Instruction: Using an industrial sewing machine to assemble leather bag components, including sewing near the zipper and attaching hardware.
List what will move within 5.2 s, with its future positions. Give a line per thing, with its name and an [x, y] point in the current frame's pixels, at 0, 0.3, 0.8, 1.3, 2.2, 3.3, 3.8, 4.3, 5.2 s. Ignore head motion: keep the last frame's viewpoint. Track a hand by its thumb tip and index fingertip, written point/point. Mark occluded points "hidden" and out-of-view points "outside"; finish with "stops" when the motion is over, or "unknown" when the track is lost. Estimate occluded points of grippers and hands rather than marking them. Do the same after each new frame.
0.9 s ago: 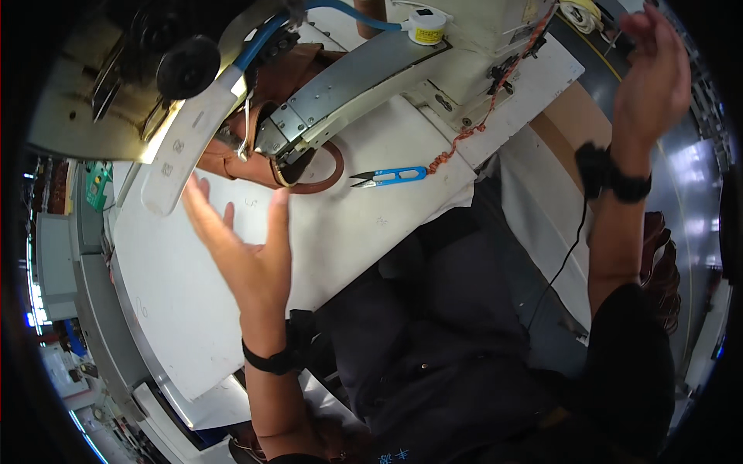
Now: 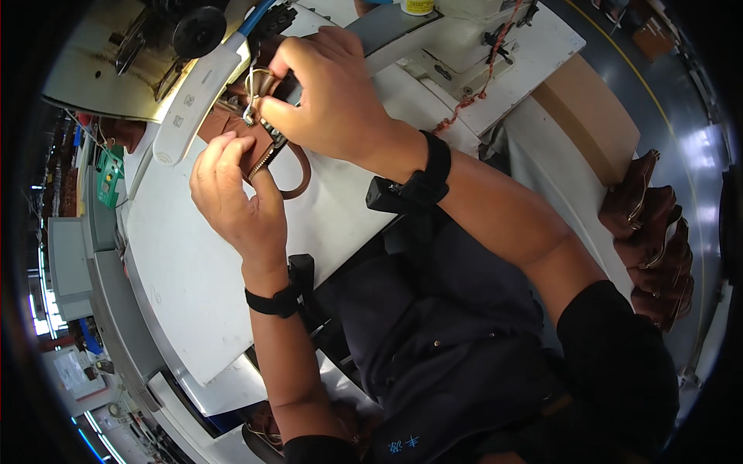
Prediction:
left hand: [248, 161]/[235, 134] [246, 165]/[256, 135] [247, 160]/[260, 134] [251, 160]/[259, 137] [253, 157]/[257, 139] [257, 156]/[261, 137] [257, 162]/[259, 149] [265, 158]/[258, 145] [264, 145]/[257, 136]
right hand: [268, 98]/[279, 78] [272, 97]/[280, 72] [280, 89]/[274, 61] [266, 109]/[287, 90] [269, 106]/[282, 80] [267, 107]/[286, 67] [283, 142]/[272, 163] [272, 127]/[272, 159] [282, 134]/[266, 156]

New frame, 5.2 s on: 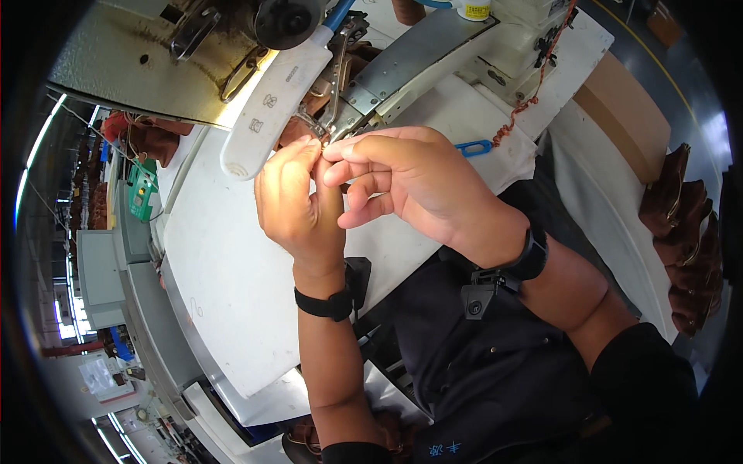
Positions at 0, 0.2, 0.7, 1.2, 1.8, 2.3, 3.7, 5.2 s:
left hand: [325, 156]/[319, 146] [322, 153]/[317, 144] [317, 156]/[316, 146] [317, 156]/[317, 147] [325, 162]/[306, 135] [319, 156]/[313, 144] stops
right hand: [353, 144]/[335, 167] [362, 146]/[341, 167] [416, 181]/[406, 181] [419, 189]/[408, 186] [458, 175]/[441, 175] unknown

